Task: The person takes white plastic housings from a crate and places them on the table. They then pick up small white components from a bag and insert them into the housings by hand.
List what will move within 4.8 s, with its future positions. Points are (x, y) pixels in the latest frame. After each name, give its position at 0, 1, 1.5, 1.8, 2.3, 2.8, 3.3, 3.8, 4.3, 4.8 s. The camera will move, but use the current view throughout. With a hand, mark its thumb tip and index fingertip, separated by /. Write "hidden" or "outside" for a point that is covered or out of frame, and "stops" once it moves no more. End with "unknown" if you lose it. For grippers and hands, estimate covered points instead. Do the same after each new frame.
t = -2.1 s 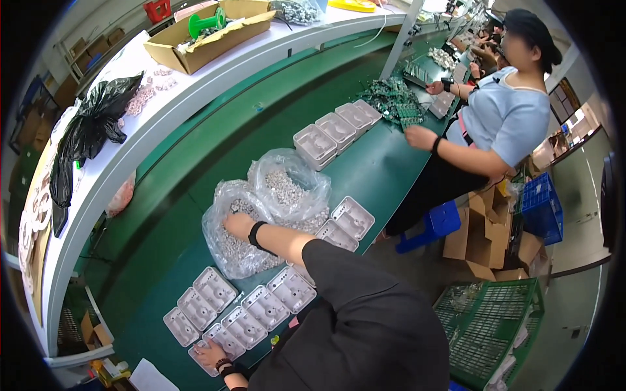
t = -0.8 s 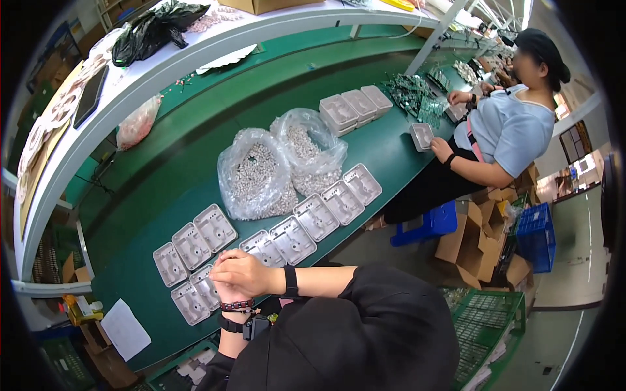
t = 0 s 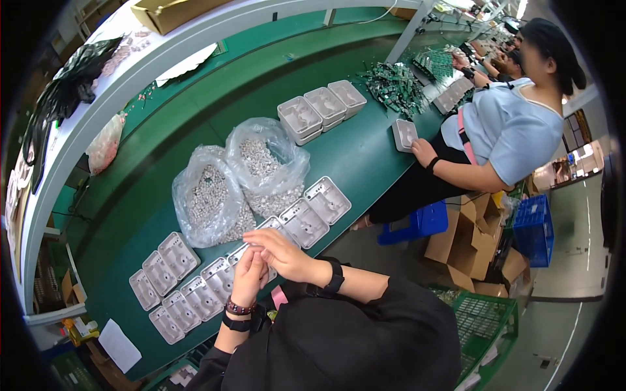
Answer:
handful of small white components: (256, 254) (261, 246) (259, 256) (269, 247) (285, 243) (293, 243) (297, 249) (264, 249) (272, 248) (273, 245)
left hand: (255, 250)/(265, 256) (260, 232)/(268, 234) (255, 244)/(264, 243) (266, 235)/(276, 236) (270, 224)/(289, 221) (290, 231)/(300, 234) (303, 242)/(301, 243) (249, 236)/(256, 232) (276, 243)/(277, 237) (276, 241)/(273, 237)
right hand: (259, 257)/(246, 242) (322, 185)/(324, 181) (322, 187)/(322, 186) (324, 187)/(322, 185) (304, 227)/(296, 219) (299, 232)/(296, 223) (309, 236)/(307, 232) (299, 208)/(300, 207) stops

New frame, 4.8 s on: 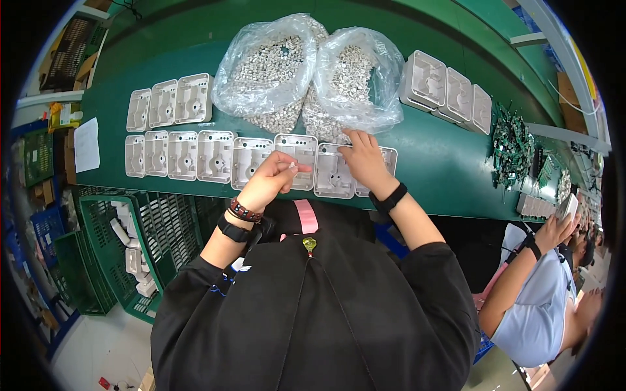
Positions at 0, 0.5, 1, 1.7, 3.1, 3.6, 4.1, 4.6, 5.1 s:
handful of small white components: (289, 170) (300, 188) (299, 183) (244, 183) (263, 186) (239, 191) (166, 179) (162, 177) (169, 178)
left hand: (295, 169)/(296, 162) (303, 197)/(313, 172) (306, 189)/(304, 184) (244, 161)/(249, 159) (270, 185)/(269, 184) (243, 181)/(247, 186) (167, 156)/(175, 163) (158, 150)/(180, 157) (166, 148)/(186, 155)
right hand: (345, 157)/(342, 152) (311, 196)/(308, 190) (313, 181)/(313, 174) (308, 145)/(310, 144) (278, 183)/(275, 180) (271, 160)/(271, 158) (272, 150)/(273, 147) (172, 176)/(166, 167) (178, 167)/(175, 162)

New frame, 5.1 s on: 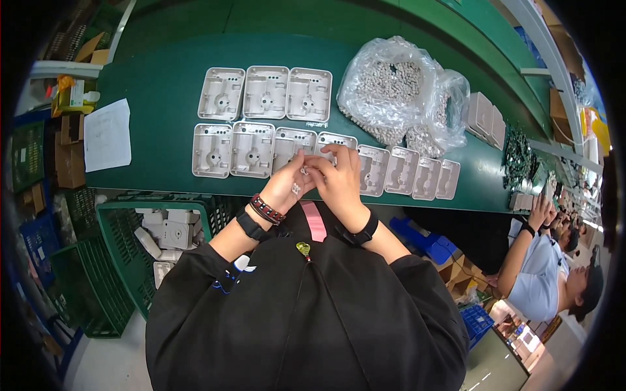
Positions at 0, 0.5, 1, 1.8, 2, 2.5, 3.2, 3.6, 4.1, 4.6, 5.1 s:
handful of small white components: (298, 182) (304, 179) (295, 184) (271, 162) (265, 159) hidden hidden hidden hidden hidden hidden
left hand: (298, 148)/(322, 158) (305, 171)/(313, 172) (301, 191)/(296, 185) (280, 152)/(284, 157) (268, 143)/(278, 151) (270, 146)/(274, 146) (350, 164)/(357, 155) (437, 253)/(437, 252) (427, 253)/(435, 244) (408, 190)/(426, 173) (424, 269)/(422, 267)
right hand: (315, 171)/(314, 165) (320, 176)/(318, 171) (308, 187)/(308, 182) (347, 148)/(350, 144) (342, 146)/(345, 142) (328, 145)/(330, 140) (351, 186)/(360, 181) (433, 261)/(438, 261) (419, 279)/(419, 280) (422, 281)/(421, 282) (430, 284)/(429, 281)

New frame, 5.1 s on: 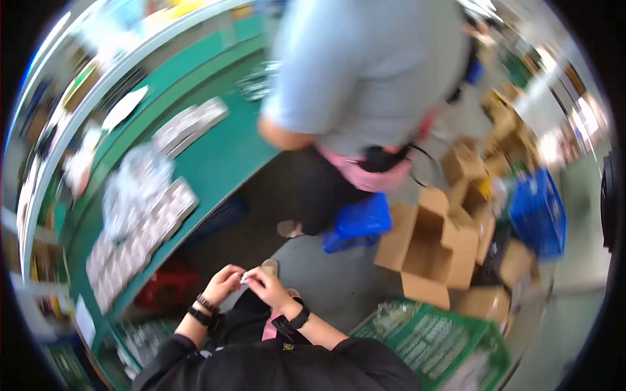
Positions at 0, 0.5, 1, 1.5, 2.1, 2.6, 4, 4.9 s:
handful of small white components: hidden hidden hidden hidden hidden hidden (114, 197) (85, 285)
left hand: (238, 274)/(242, 274) (167, 302)/(169, 299) (119, 300)/(119, 300) (102, 288)/(102, 287) (106, 288)/(106, 286) (110, 288)/(110, 286) (95, 272)/(100, 270) (82, 277)/(84, 280)
right hand: (246, 281)/(246, 279) (166, 300)/(165, 297) (115, 295)/(116, 293) (125, 265)/(125, 263) (125, 265)/(125, 264) (128, 268)/(125, 264) (113, 202)/(114, 198) (79, 269)/(79, 264)

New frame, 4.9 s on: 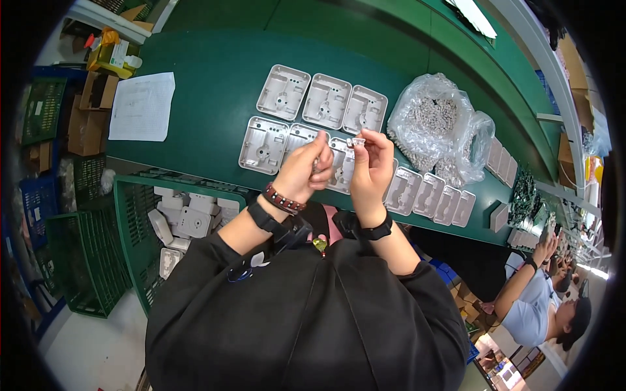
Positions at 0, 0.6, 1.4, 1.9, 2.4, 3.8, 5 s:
handful of small white components: (319, 163) (301, 179) (239, 150) (261, 167) (258, 171) (237, 156) (282, 154)
left hand: (318, 135)/(329, 155) (301, 166)/(302, 178) (236, 129)/(244, 139) (262, 141)/(272, 152) (268, 147)/(277, 153) (236, 138)/(240, 136) (287, 153)/(291, 146)
right hand: (356, 147)/(364, 139) (312, 177)/(313, 170) (320, 137)/(320, 136) (274, 159)/(274, 147) (273, 159)/(276, 153) (283, 128)/(284, 128) (299, 157)/(300, 149)

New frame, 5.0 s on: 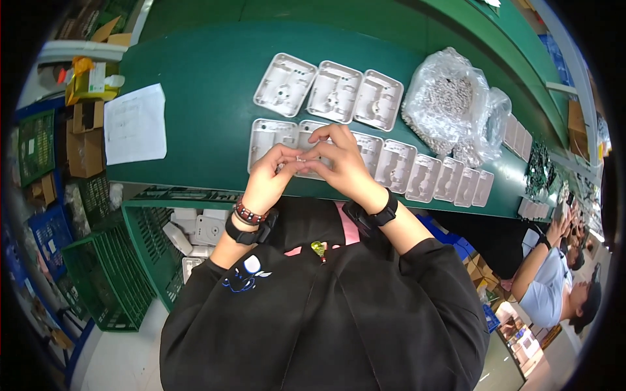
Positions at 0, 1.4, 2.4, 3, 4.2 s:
handful of small white components: (291, 162) (323, 126) (326, 136) (300, 128) (287, 129)
left hand: (296, 161)/(300, 152) (338, 124)/(338, 117) (333, 139)/(328, 130) (303, 125)/(305, 111) (295, 127)/(293, 123)
right hand: (310, 164)/(309, 156) (381, 93)/(381, 91) (342, 131)/(345, 125) (351, 81)/(353, 79) (351, 85)/(345, 78)

